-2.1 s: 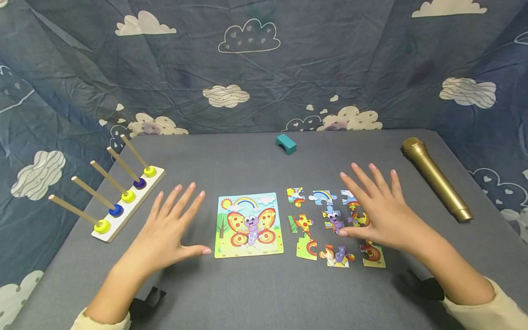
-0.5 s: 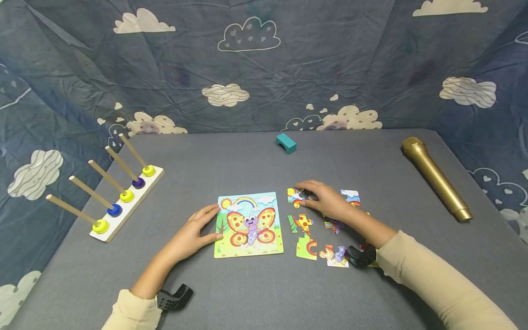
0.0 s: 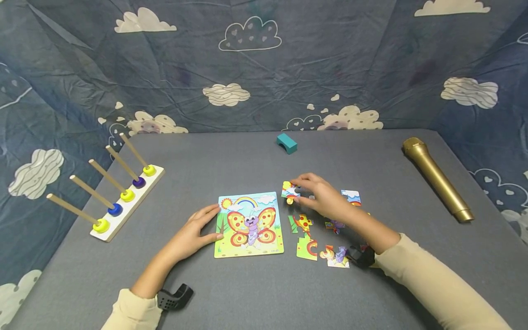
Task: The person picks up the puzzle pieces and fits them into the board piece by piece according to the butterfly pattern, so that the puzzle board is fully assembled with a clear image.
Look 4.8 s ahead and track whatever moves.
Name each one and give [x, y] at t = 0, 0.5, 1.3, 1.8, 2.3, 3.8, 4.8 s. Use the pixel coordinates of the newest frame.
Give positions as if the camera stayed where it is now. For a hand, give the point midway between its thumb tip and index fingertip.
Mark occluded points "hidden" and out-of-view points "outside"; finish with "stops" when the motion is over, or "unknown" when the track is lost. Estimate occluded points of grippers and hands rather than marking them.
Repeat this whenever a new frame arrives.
sun corner puzzle piece: [290, 191] [248, 207] [230, 205] stops
rainbow puzzle piece: [322, 197] [322, 197] [322, 197] [322, 197] [322, 197] [322, 196] [297, 190]
right hand: [299, 191] [260, 206] [242, 211] [239, 208] [244, 201] [334, 193] [311, 194]

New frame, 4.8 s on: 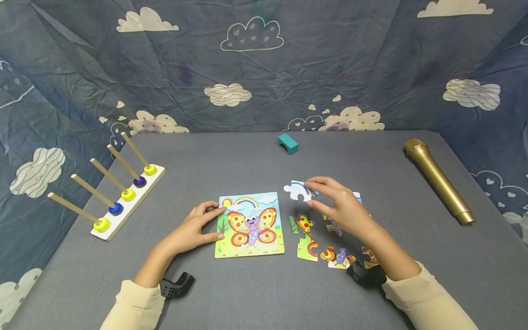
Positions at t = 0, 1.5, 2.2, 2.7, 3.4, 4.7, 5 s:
rainbow puzzle piece: [299, 191] [246, 202] stops
cloud corner puzzle piece: [357, 196] [357, 196] [357, 196] [357, 196] [352, 199] [337, 188] [294, 192]
left hand: [233, 221] [244, 218] stops
right hand: [312, 195] [258, 208] [274, 191] [342, 181] [358, 196] [342, 193] [299, 197]

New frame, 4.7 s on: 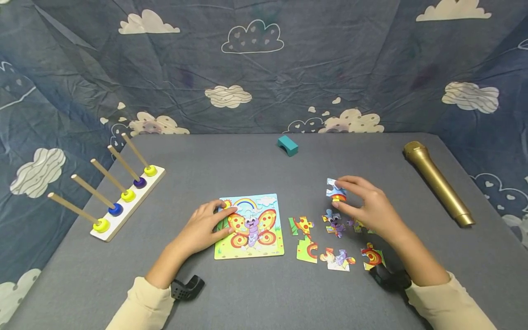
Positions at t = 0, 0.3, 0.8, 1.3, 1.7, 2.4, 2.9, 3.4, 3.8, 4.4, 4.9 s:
butterfly puzzle board: [249, 225] [249, 225] [249, 225] [249, 225] [249, 225] [249, 225] [249, 225] [249, 225] [251, 224] [263, 225] [264, 225]
cloud corner puzzle piece: [337, 190] [294, 193] [266, 204] stops
tree and spotted wing puzzle piece: [301, 225] [301, 225] [301, 225] [301, 225] [301, 225] [301, 225] [301, 224] [300, 224] [301, 220] [255, 216] [248, 221]
left hand: [244, 218] [245, 218] [258, 217] [266, 222] [264, 221] [228, 220] [228, 225] [228, 225] [230, 226] [243, 225] [245, 224]
right hand: [341, 195] [299, 198] [272, 208] [269, 210] [273, 208] [308, 212] [307, 222] [308, 224] [307, 220] [264, 218] [257, 224]

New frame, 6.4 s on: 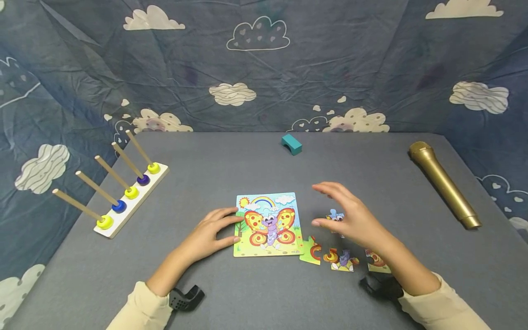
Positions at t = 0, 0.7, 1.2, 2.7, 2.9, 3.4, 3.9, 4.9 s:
purple butterfly face puzzle piece: [336, 216] [336, 216] [340, 222] [272, 222] stops
right hand: [319, 206] [342, 217] [342, 221] [275, 219] [273, 221] [272, 221] [278, 214] [360, 210]

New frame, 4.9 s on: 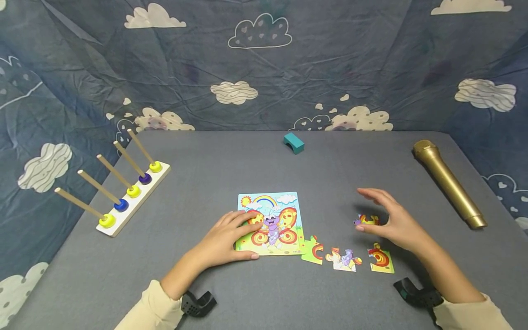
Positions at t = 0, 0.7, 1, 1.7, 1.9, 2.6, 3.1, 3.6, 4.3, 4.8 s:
orange and yellow wing edge puzzle piece: [368, 221] [369, 222] [368, 221] [350, 216] [327, 213] [286, 221] [286, 223] [290, 220] stops
right hand: [363, 210] [368, 221] [366, 221] [347, 217] [326, 214] [286, 221] [285, 223] [296, 215] [324, 237] [320, 247]

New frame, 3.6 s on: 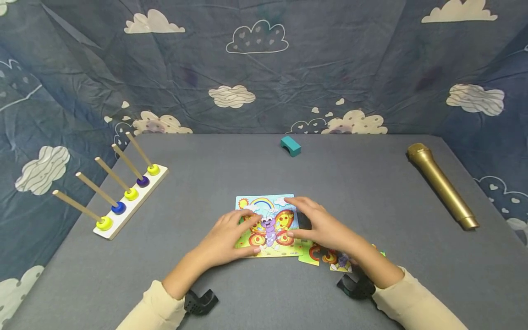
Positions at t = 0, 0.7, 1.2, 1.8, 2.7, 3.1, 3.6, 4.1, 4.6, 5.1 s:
green corner puzzle piece with red arc: [309, 253] [309, 253] [309, 252] [314, 256] [254, 240] [248, 241] stops
left hand: [269, 232] [244, 232] unknown
right hand: [293, 216] [320, 238] [317, 248] [321, 253] [263, 237] [256, 238] [256, 240] [266, 230] [327, 228] [336, 249]

